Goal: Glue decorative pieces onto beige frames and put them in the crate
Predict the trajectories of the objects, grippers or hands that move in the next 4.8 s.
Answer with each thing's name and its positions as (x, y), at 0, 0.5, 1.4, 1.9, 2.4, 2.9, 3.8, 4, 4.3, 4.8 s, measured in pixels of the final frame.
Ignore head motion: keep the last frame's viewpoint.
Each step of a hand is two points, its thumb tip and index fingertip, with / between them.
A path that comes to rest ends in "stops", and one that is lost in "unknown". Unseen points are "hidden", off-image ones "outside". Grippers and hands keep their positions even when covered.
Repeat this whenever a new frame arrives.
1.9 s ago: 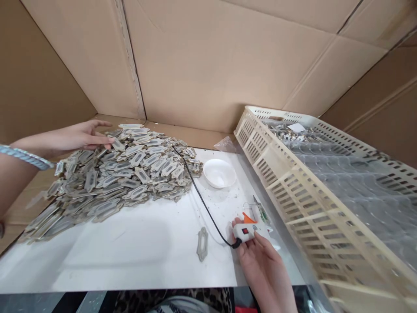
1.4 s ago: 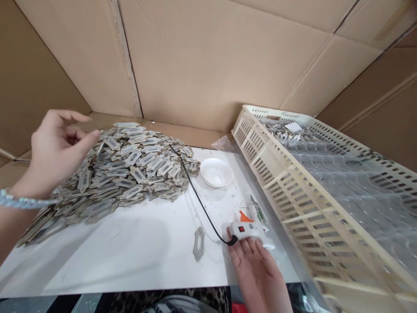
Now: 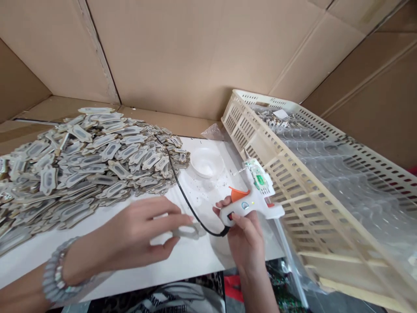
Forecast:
white hot glue gun: (255, 197) (217, 159) (204, 197) (196, 195) (194, 194) (198, 192) (192, 198) (187, 200) stops
beige ornate frame: (188, 231) (174, 187) (149, 163) (147, 164) (147, 162) stops
left hand: (172, 228)/(193, 224) (171, 189)/(181, 181) (148, 165)/(148, 161) (146, 166)/(146, 162) (145, 166)/(146, 162) (145, 165)/(144, 161) (146, 160)/(142, 157) (148, 161)/(143, 158) stops
right hand: (231, 212)/(233, 207) (190, 180)/(199, 180) (194, 191)/(191, 191) (195, 196)/(187, 196) (195, 194)/(192, 201) (196, 194)/(192, 198) (191, 198)/(184, 198) stops

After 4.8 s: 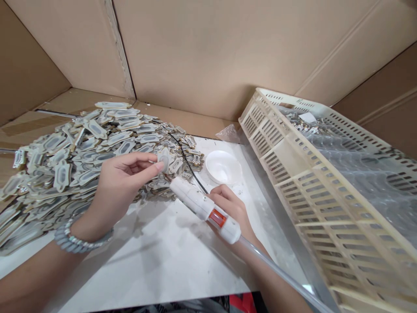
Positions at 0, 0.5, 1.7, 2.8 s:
white hot glue gun: (204, 208) (204, 209) (235, 180) (265, 232)
beige ornate frame: (162, 162) (162, 160) (152, 148) hidden
left hand: (163, 167)/(159, 161) (163, 165)/(159, 159) (153, 152)/(146, 143) (164, 173)/(160, 177)
right hand: (206, 208)/(197, 207) (206, 209)/(196, 207) (220, 190)/(222, 192) (248, 219)/(244, 215)

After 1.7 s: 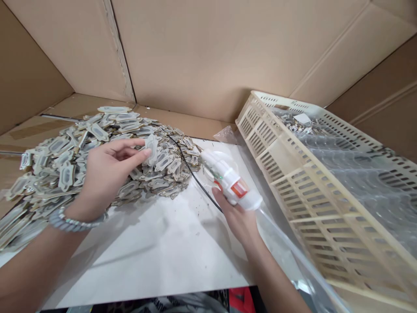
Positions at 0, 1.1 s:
white hot glue gun: (229, 178) (259, 228)
left hand: (152, 153)/(146, 144) (162, 172)/(159, 177)
right hand: (215, 188)/(217, 190) (243, 216)/(240, 213)

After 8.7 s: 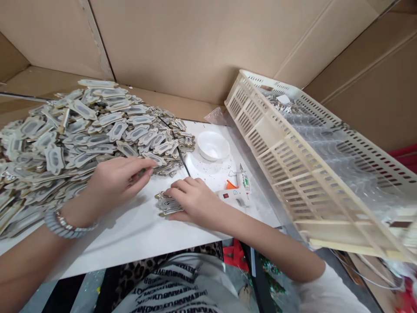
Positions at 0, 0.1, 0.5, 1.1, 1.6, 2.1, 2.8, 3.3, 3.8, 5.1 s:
beige ornate frame: hidden hidden (180, 192) (180, 192) (180, 192) (180, 192) (176, 193) (171, 189) (170, 186) (145, 200)
beige ornate frame: hidden hidden hidden (179, 207) (179, 207) (179, 207) (177, 206) (177, 207) (160, 199) (160, 199)
beige ornate frame: (168, 204) (170, 205) (173, 210) (195, 219) (195, 219) (195, 219) hidden hidden (192, 220) hidden
beige ornate frame: hidden hidden hidden hidden (184, 190) (192, 192) stops
left hand: (150, 170)/(155, 168) (156, 175)/(160, 175) (157, 187)/(162, 192) (170, 206)/(169, 203) (169, 208)/(168, 203) (168, 221)/(160, 218) (167, 196)/(173, 193) (165, 191)/(153, 201) (170, 201)/(169, 199) unknown
right hand: (168, 218)/(167, 195) (171, 215)/(171, 199) (183, 211)/(180, 213) (196, 197)/(191, 190) (193, 191)/(193, 193) (200, 197)/(201, 201) (182, 214)/(185, 207) (183, 208)/(189, 211) (196, 225)/(192, 212) (175, 225)/(175, 206)

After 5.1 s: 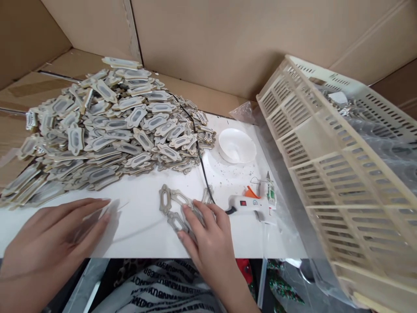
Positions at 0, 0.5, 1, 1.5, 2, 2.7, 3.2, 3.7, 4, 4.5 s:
beige ornate frame: (177, 223) (170, 221) (168, 217) stops
beige ornate frame: (207, 196) (207, 196) (207, 196) (204, 194) (204, 194) (192, 199) stops
translucent oval insert: hidden hidden hidden hidden hidden (168, 229) (168, 235) (156, 251) (158, 240) (154, 230)
right hand: (181, 228)/(183, 207) (169, 227)/(173, 206) (194, 219)/(190, 207) (202, 209)/(196, 205) (210, 205)/(203, 208) (162, 241)/(165, 214) (166, 240)/(162, 224) (150, 272)/(154, 232) (148, 269)/(151, 230) (164, 239)/(155, 234)

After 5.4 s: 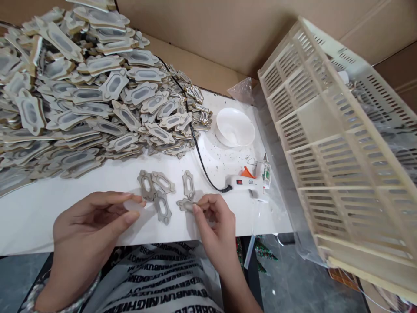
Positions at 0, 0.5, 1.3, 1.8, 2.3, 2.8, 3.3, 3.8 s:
translucent oval insert: (134, 205) (134, 206) (145, 213) (147, 219) (114, 195) (110, 200) (112, 201) (118, 206)
left hand: (140, 207)/(128, 199) (139, 209)/(131, 199) (156, 221)/(144, 205) (157, 222)/(143, 205) (120, 198)/(106, 184) (118, 203)/(103, 190) (121, 204)/(105, 191) (130, 209)/(114, 196)
right hand: (197, 206)/(196, 211) (197, 204)/(197, 204) (158, 222)/(150, 215) (158, 231)/(155, 231) (164, 225)/(157, 230) (155, 219)/(152, 227) (161, 219)/(150, 221) (164, 223)/(154, 217)

